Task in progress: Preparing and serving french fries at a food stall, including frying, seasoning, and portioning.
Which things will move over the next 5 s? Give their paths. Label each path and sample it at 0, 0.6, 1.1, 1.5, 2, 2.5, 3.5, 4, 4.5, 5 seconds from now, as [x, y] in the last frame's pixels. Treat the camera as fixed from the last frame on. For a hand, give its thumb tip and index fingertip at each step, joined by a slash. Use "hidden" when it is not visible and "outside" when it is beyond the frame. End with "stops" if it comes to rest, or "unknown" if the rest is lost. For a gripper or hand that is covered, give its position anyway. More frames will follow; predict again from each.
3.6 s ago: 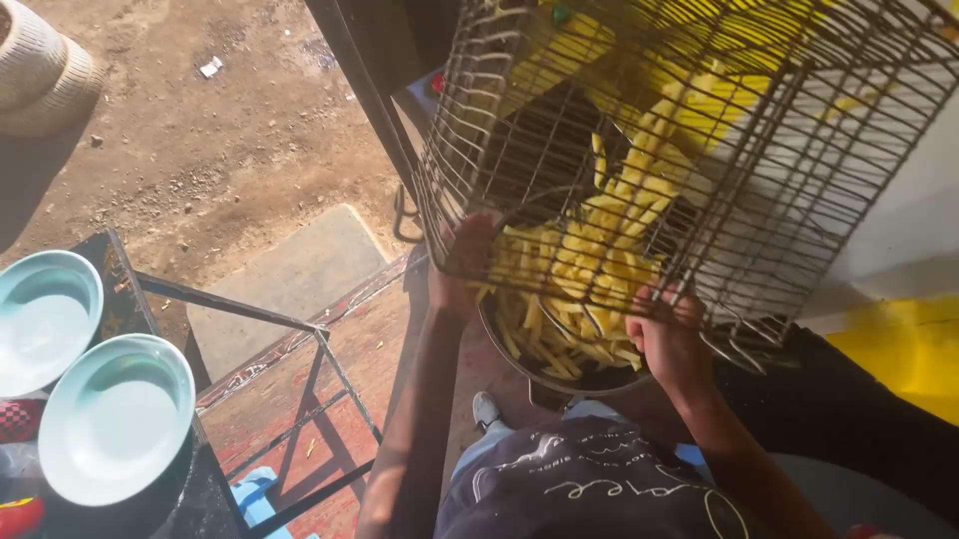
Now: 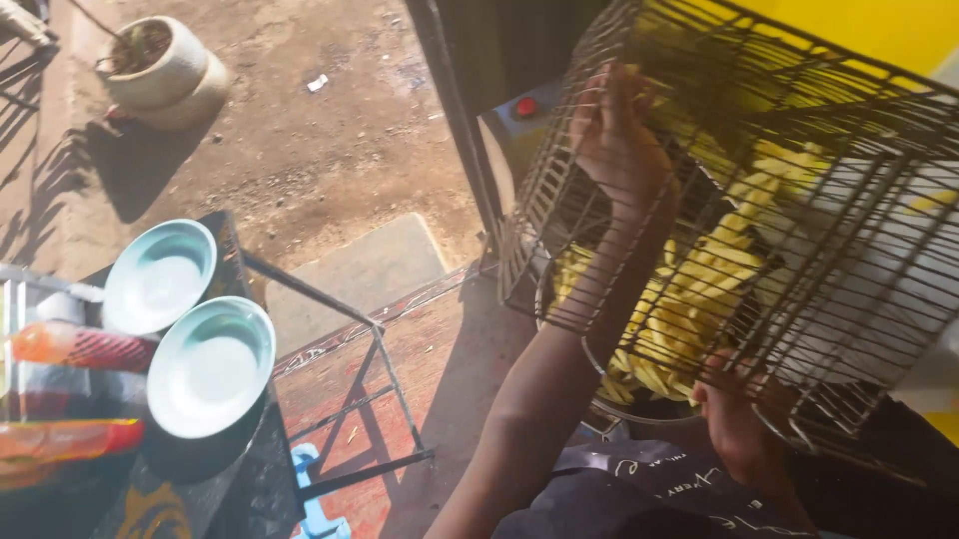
wire fryer basket: [742, 217] [713, 195] [693, 227] [693, 227] [665, 241] [574, 272] [614, 253] [595, 255] [597, 255] [642, 264]
pile of french fries: [682, 307] [650, 282] [624, 296] [630, 299] [632, 299] [618, 309] stops
left hand: [615, 81]/[637, 88] [672, 315]/[670, 294] [722, 277]/[707, 233] [711, 262]/[711, 233] [691, 294]/[686, 240] [662, 283]/[653, 249] [670, 342]/[659, 301] [702, 183]/[690, 150] [684, 204]/[687, 167] [690, 238]/[687, 187]
right hand: [710, 369]/[701, 381] [709, 375]/[710, 377] [745, 363]/[746, 376] [733, 357]/[729, 358] [718, 367]/[714, 357] [698, 361]/[700, 370] [677, 401]/[689, 347] [707, 379]/[687, 351] [708, 371]/[694, 343] [704, 355]/[710, 337]

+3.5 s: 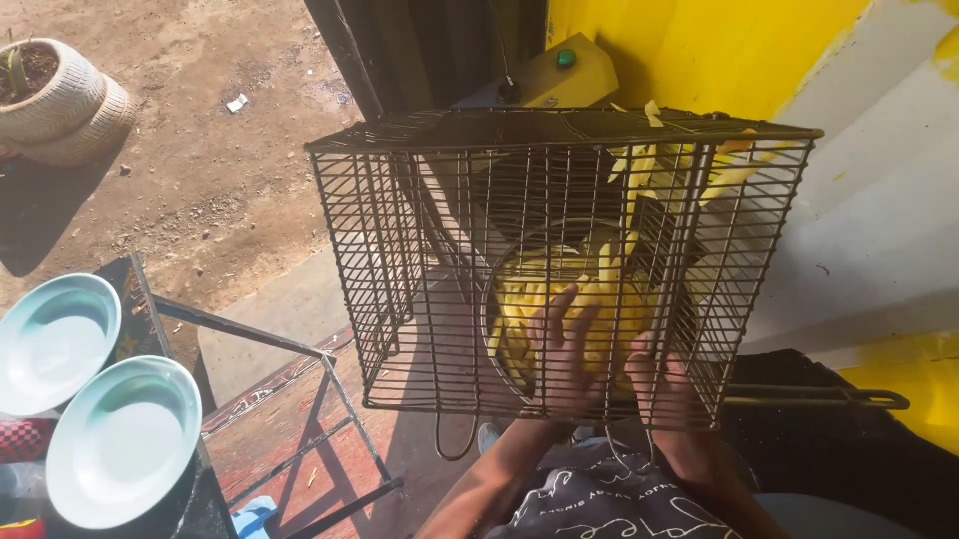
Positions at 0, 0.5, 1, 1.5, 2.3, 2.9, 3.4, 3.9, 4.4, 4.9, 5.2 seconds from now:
wire fryer basket: [551, 262] [536, 263] [538, 263] [584, 265] [596, 248] [596, 255] [570, 259] [546, 260] [531, 262] [564, 263] [540, 261]
left hand: [615, 346]/[599, 306] [629, 183]/[614, 152] [612, 208]/[610, 172] [622, 239]/[613, 191] [587, 328]/[581, 264] [607, 226]/[611, 199] [622, 199]/[623, 175] [614, 170]/[578, 150] [524, 181]/[538, 173] [609, 190]/[603, 178] [605, 221]/[604, 208]
right hand: [628, 403]/[633, 348] [654, 374]/[633, 350] [655, 366]/[638, 341] [650, 348]/[654, 330] [641, 327]/[644, 331] [639, 331]/[646, 365] [676, 354]/[656, 329] [677, 364]/[651, 344] [654, 361]/[626, 342] [675, 350]/[653, 332] [677, 350]/[657, 348]

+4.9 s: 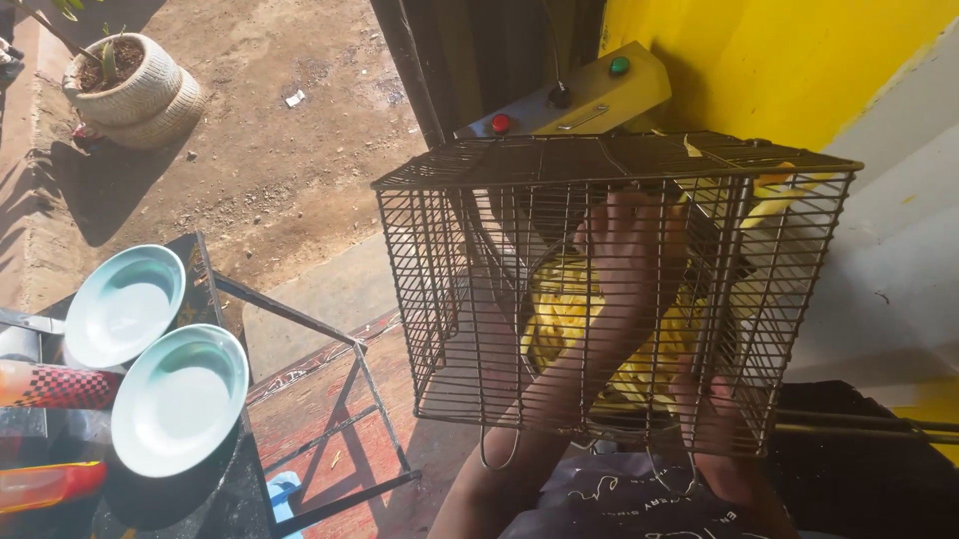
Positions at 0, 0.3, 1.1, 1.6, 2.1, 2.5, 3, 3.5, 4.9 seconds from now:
wire fryer basket: [607, 284] [584, 281] [636, 244] [706, 174] [736, 121] [686, 157] [620, 162] [612, 157] [781, 107]
left hand: [666, 218]/[660, 206] [661, 251]/[661, 238] [614, 317]/[613, 301] [660, 259]/[673, 246] [684, 202]/[707, 176] [719, 153]/[725, 113] [687, 130]/[689, 131] [619, 101]/[643, 106] [570, 356]/[551, 336]
right hand: [718, 385]/[696, 364] [723, 386]/[701, 382] [707, 361]/[701, 356] [726, 355]/[725, 377] [717, 344]/[706, 341] [725, 358]/[724, 378] [698, 349]/[713, 329] [695, 350]/[699, 353] [815, 292]/[796, 285]

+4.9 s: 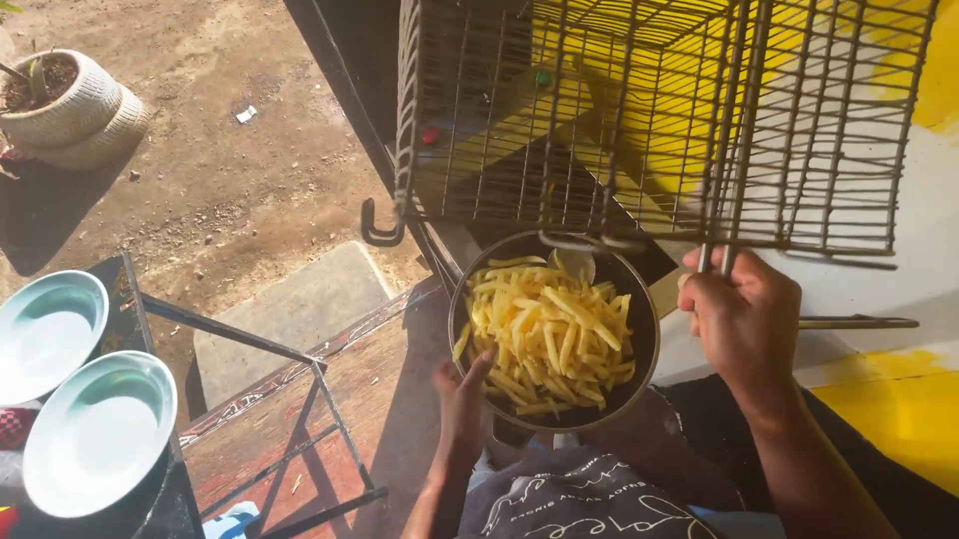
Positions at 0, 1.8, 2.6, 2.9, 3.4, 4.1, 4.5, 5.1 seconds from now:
wire fryer basket: [652, 112] [504, 279] hidden hidden hidden hidden hidden hidden
round dark metal pan: [553, 331] [357, 460] [287, 513] outside outside outside outside outside
metal serving spoon: [574, 269] [574, 269] outside outside outside outside outside outside
pile of french fries: [548, 334] [349, 484] [274, 532] outside outside outside outside outside
left hand: [493, 356]/[479, 337] outside outside outside outside outside outside outside
right hand: [696, 281]/[682, 276] [534, 322]/[523, 296] outside outside outside outside outside outside

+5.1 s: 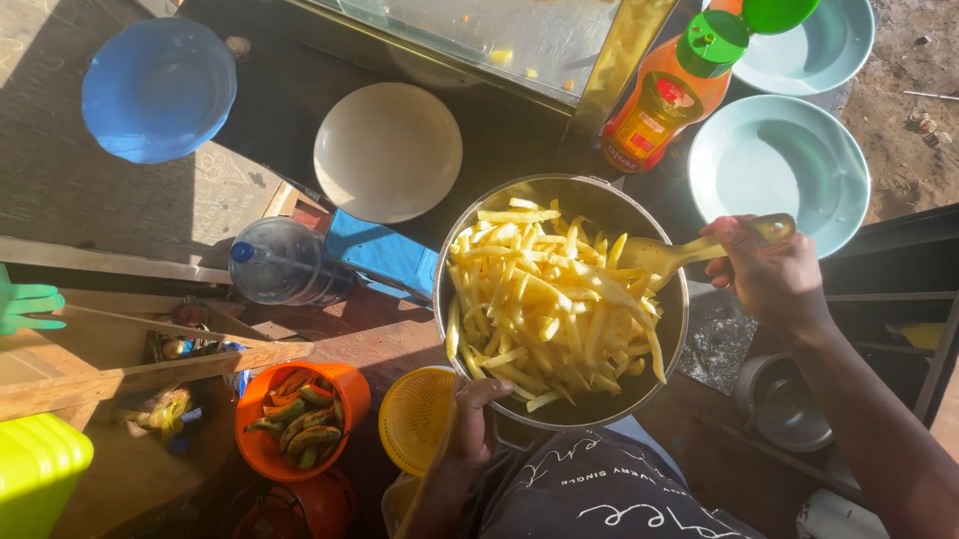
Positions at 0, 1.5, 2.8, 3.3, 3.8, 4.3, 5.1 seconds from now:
round dark metal pan: [562, 301] [621, 311] [631, 316] [653, 309] [656, 315] [636, 314] [602, 309]
metal serving spoon: [689, 250] [746, 269] [773, 265] [724, 243] [779, 242] [836, 201] [745, 272]
pile of french fries: [551, 304] [618, 314] [628, 315] [645, 309] [652, 312] [631, 318] [599, 311]
small portion of french fries: hidden hidden hidden hidden hidden [766, 198] [779, 183]
left hand: [504, 387]/[509, 390] [569, 404]/[571, 411] [597, 426]/[605, 410] [605, 412]/[600, 355] [605, 406]/[620, 377] [589, 407]/[600, 394] [572, 402]/[577, 364]
right hand: [719, 220]/[701, 238] [782, 242]/[756, 262] [829, 248]/[799, 258] [755, 220]/[732, 241] [829, 213]/[803, 229] [913, 174]/[881, 188] [781, 287]/[788, 266]

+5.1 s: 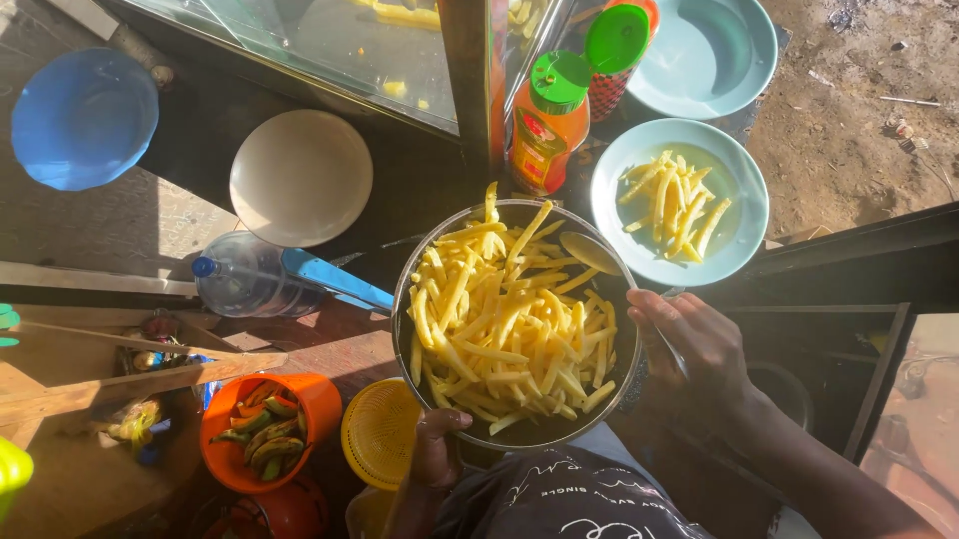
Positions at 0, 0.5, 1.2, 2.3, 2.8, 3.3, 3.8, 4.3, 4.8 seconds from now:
round dark metal pan: [517, 323] [525, 330] [519, 311] [508, 325] [469, 314] stops
metal serving spoon: [629, 292] [570, 251] [618, 271] [717, 243] [703, 247] [698, 250] [752, 244] [711, 236] [711, 236]
pile of french fries: [509, 326] [510, 325] [511, 310] [505, 326] [469, 317] stops
left hand: [467, 419]/[482, 380] [458, 421]/[467, 401] [409, 341]/[410, 329] [454, 212]/[470, 205] [398, 220]/[400, 220] [571, 205]/[570, 214] [641, 188]/[640, 193] [621, 370]/[621, 359] [492, 459]/[494, 449]
right hand: [643, 310]/[642, 290] [573, 234]/[564, 240] [639, 254]/[619, 263] [756, 246]/[745, 245] [750, 262]/[731, 268] [733, 266]/[724, 273] [807, 264]/[787, 259] [683, 289]/[743, 265] [669, 371]/[700, 345]

